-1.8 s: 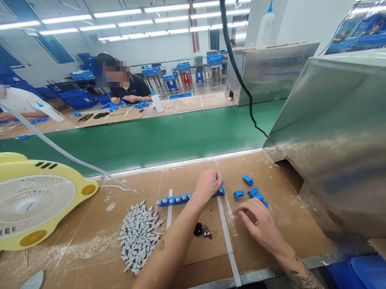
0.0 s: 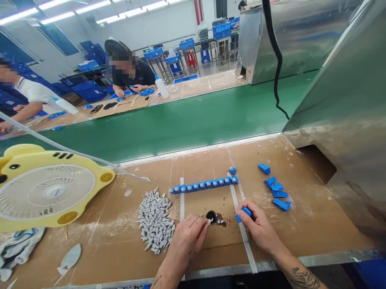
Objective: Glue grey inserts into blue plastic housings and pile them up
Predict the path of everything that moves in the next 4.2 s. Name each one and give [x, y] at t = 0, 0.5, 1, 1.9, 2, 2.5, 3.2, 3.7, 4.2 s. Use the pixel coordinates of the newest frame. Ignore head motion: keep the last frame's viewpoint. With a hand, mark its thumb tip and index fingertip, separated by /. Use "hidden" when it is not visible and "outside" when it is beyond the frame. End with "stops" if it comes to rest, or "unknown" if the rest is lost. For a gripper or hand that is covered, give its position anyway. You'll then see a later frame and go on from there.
blue plastic housing: [243, 214] [235, 213] [235, 210] [220, 168] stops
blue plastic housing: [264, 169] [264, 169] [264, 169] [262, 168] [266, 169] [249, 213] [243, 219] stops
small grey insert: [209, 221] [228, 219] [223, 194] [218, 167] stops
left hand: [205, 219]/[208, 228] [225, 219]/[230, 224] [225, 214]/[231, 220] [173, 188]/[176, 193] [166, 206]/[170, 205] [178, 210]/[183, 206] [203, 219]/[198, 222] [206, 224]/[206, 220] [201, 219]/[206, 223]
right hand: [233, 210]/[237, 217] [231, 203]/[229, 217] [231, 200]/[226, 213] [264, 170]/[257, 166] [264, 169]/[257, 169] [241, 209]/[241, 216] [236, 214]/[235, 222] stops

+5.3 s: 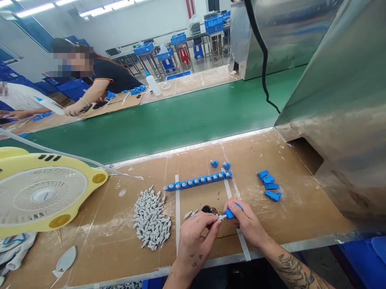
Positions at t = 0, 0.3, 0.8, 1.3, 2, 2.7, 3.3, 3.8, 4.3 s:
blue plastic housing: [214, 164] [214, 164] [214, 164] [221, 178] [265, 271] [263, 275] [261, 270] [233, 254] [213, 167]
blue plastic housing: [233, 211] [231, 213] [197, 168] [203, 170] stops
small grey insert: [213, 162] [213, 162] [213, 162] [223, 168] [261, 262] [260, 267] [258, 263] [231, 254] hidden
small grey insert: [222, 217] [224, 217] [192, 167] [200, 168] stops
left hand: [217, 216]/[221, 223] [221, 218]/[226, 225] [189, 169]/[192, 173] [191, 174]/[194, 178] [192, 214]/[194, 220] [200, 223]/[206, 230] [185, 235]/[190, 241] [153, 211]/[163, 207] [162, 199]/[165, 203]
right hand: [225, 201]/[226, 216] [224, 203]/[225, 218] [215, 160]/[216, 160] [221, 176]/[221, 181] [250, 265]/[260, 281] [243, 265]/[259, 282] [245, 262]/[263, 285] [230, 257]/[229, 256] [216, 161]/[214, 164]

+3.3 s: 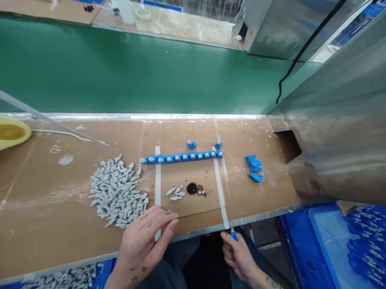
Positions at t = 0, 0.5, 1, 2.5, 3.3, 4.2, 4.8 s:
blue plastic housing: [234, 235] [222, 228] [205, 144] stops
blue plastic housing: [255, 163] [255, 163] hidden [223, 184] [224, 185] [216, 196] [200, 148]
small grey insert: [232, 230] [219, 229] hidden [203, 141] stops
small grey insert: hidden hidden hidden [188, 195] [199, 193] hidden hidden
left hand: [173, 216]/[179, 221] [123, 188]/[136, 183] [134, 174]/[139, 178] [182, 196]/[188, 197] [193, 195]/[197, 197] [218, 203]/[226, 204] [195, 146]/[199, 150]
right hand: [223, 231]/[232, 245] [219, 231]/[214, 230] [209, 139]/[206, 141] [222, 180]/[219, 184] [227, 172]/[220, 184] [212, 181]/[213, 195] [250, 173]/[246, 179]

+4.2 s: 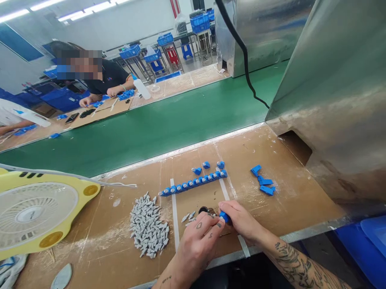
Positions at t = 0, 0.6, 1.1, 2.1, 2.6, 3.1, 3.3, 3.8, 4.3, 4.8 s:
blue plastic housing: [224, 217] [203, 173] [204, 174] stops
blue plastic housing: [256, 169] [256, 169] [255, 171] [256, 200] [237, 214] [239, 211] [239, 212] [237, 212] [226, 215] [226, 213]
small grey insert: hidden hidden hidden hidden [186, 220] [197, 219] [198, 220] [202, 218] [217, 221] [219, 219]
left hand: [216, 224]/[227, 224] [198, 171]/[203, 174] [193, 172]/[200, 171] [156, 209]/[162, 209] [189, 221]/[190, 215] [195, 219]/[197, 221] [193, 221]/[200, 222] [195, 221]/[202, 222] [215, 222]/[220, 226] [217, 222]/[223, 223]
right hand: [214, 202]/[222, 216] [251, 187]/[254, 194] [260, 171]/[255, 172] [248, 198]/[246, 198] [231, 204]/[233, 213] [236, 197]/[236, 211] [235, 197]/[235, 213] [230, 198]/[233, 212] [219, 201]/[223, 215] [218, 199]/[223, 213]

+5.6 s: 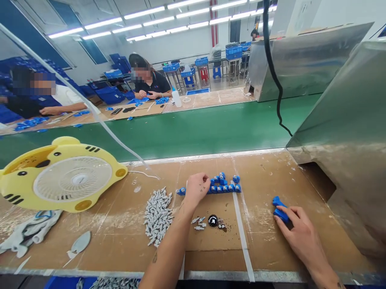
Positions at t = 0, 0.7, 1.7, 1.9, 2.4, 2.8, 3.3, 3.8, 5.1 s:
blue plastic housing: [282, 214] [265, 220] [250, 222] [245, 221] stops
small grey insert: [217, 196] [209, 181] stops
small grey insert: hidden [175, 193] [178, 213] [189, 217] [214, 219] stops
left hand: [207, 180]/[210, 183] [170, 196]/[172, 199] [174, 211]/[176, 210] [187, 216]/[186, 216] [197, 220]/[200, 225] [207, 223]/[212, 226] [212, 223]/[211, 219] [211, 222]/[211, 220] [212, 219]/[210, 221]
right hand: [276, 214]/[274, 210] [258, 220]/[259, 219] [246, 217]/[241, 218] [241, 215]/[238, 219] stops

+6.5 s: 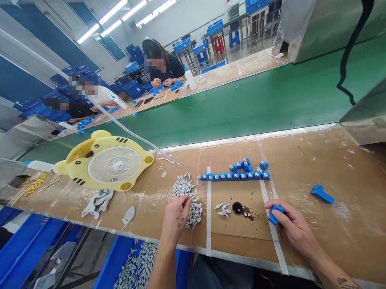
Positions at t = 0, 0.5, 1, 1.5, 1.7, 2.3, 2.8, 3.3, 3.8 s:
blue plastic housing: [276, 215] [276, 214] [275, 215] [274, 214] [275, 214] [281, 209] stops
small grey insert: hidden [192, 187] [211, 201] [241, 224] [241, 224] [248, 225] [254, 226] [236, 210] [232, 209]
left hand: [189, 197]/[192, 202] [188, 188]/[190, 192] [196, 187]/[197, 187] [224, 210]/[227, 211] [228, 222]/[232, 226] [265, 234]/[273, 240] [249, 225]/[255, 230] [232, 208]/[231, 213] [232, 208]/[231, 212]
right hand: [268, 209]/[263, 210] [270, 208]/[262, 209] [269, 208]/[262, 209] [268, 209]/[264, 211] [268, 208]/[264, 210] [276, 202]/[268, 203] [275, 203]/[269, 205] stops

